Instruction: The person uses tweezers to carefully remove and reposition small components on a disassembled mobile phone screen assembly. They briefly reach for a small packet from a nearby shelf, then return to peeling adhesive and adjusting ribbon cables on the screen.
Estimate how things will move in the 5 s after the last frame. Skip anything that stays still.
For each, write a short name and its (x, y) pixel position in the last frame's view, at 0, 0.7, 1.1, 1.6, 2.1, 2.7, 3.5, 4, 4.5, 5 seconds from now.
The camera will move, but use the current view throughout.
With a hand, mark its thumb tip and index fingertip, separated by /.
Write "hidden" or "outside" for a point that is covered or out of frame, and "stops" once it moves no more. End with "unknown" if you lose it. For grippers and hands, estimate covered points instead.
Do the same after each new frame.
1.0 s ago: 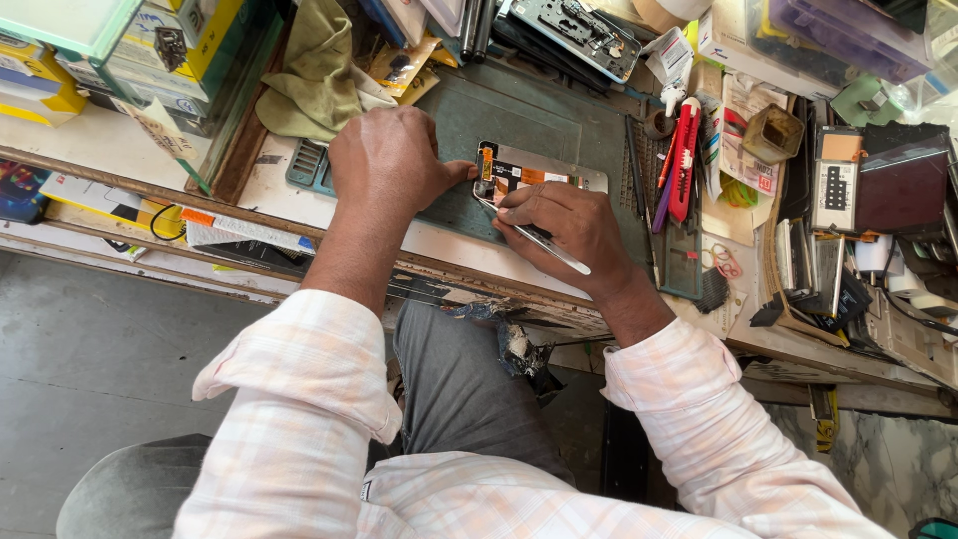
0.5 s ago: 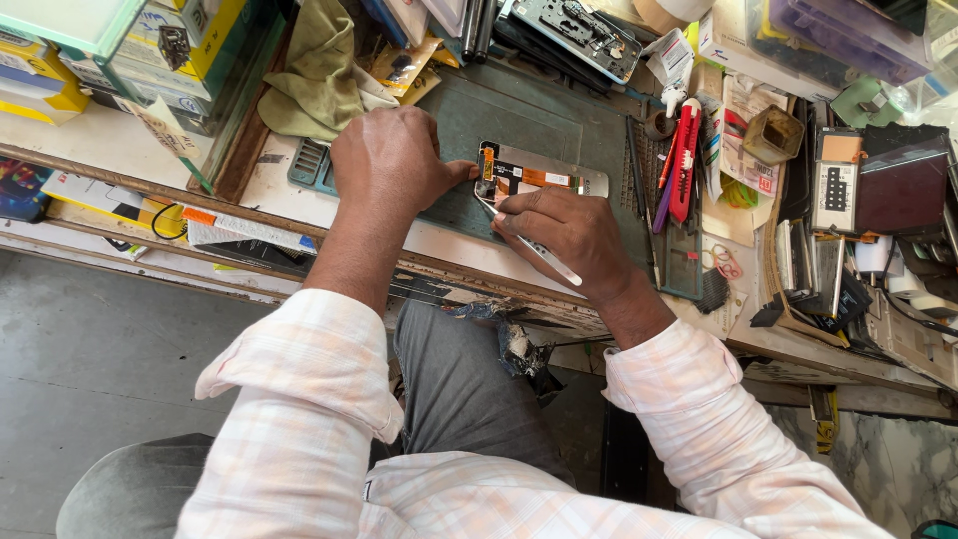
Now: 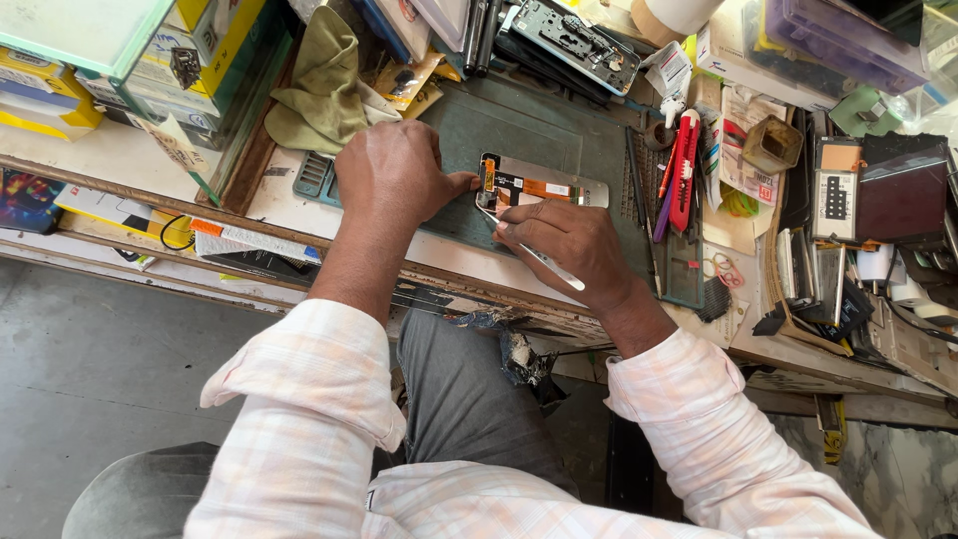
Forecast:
metal tweezers: (533, 250) (540, 247) (537, 250) (535, 248) (545, 238) (557, 250) (689, 229) (653, 267) (633, 276) (626, 284)
left hand: (480, 189)/(425, 176) (478, 188)/(426, 175) (479, 188)/(427, 176) (480, 189)/(426, 175) (480, 188)/(428, 175) (490, 226)/(483, 205) (520, 264)/(500, 235) (531, 210)/(521, 177) stops
right hand: (500, 239)/(506, 235) (503, 234)/(509, 226) (499, 236)/(507, 231) (501, 240)/(502, 230) (509, 226)/(515, 215) (510, 250)/(523, 230) (667, 202)/(665, 191) (619, 256)/(627, 238) (600, 263)/(611, 250) (599, 265)/(611, 259)

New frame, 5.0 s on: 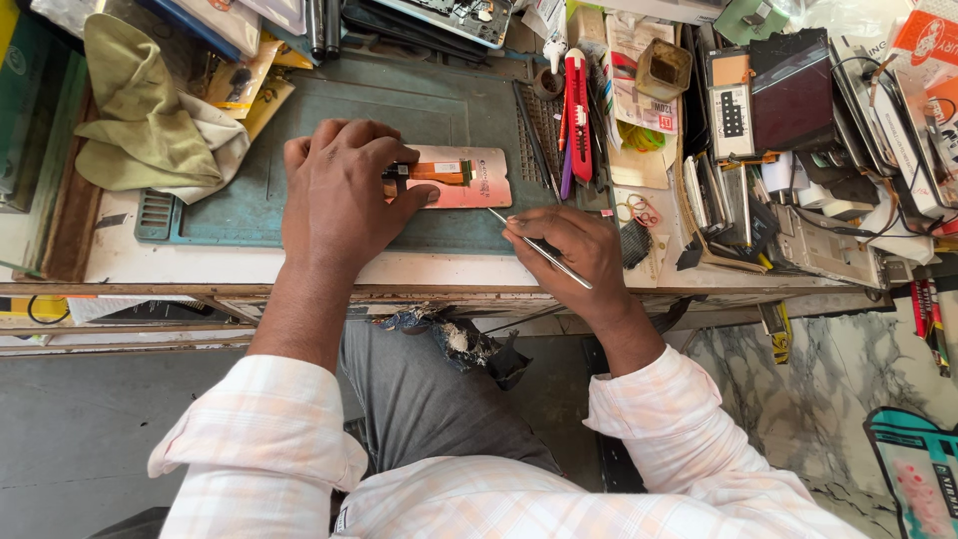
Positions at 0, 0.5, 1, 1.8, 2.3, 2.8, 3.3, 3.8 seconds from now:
metal tweezers: (540, 250) (557, 241) (571, 231) (520, 260) (508, 263) (510, 259) (516, 256) (496, 277)
phone screen assembly with orange ribbon cable: (443, 177) (439, 178) (431, 177) (399, 218) stops
left hand: (431, 195)/(409, 160) (435, 195)/(416, 141) (432, 182)/(401, 155) (430, 220)/(382, 174) (433, 225)/(382, 175) stops
right hand: (510, 236)/(519, 228) (524, 225)/(535, 213) (538, 215)/(550, 200) (481, 252)/(484, 238) (466, 253)/(473, 241) (468, 247)/(475, 237) (472, 245)/(480, 237) (457, 257)/(473, 248)

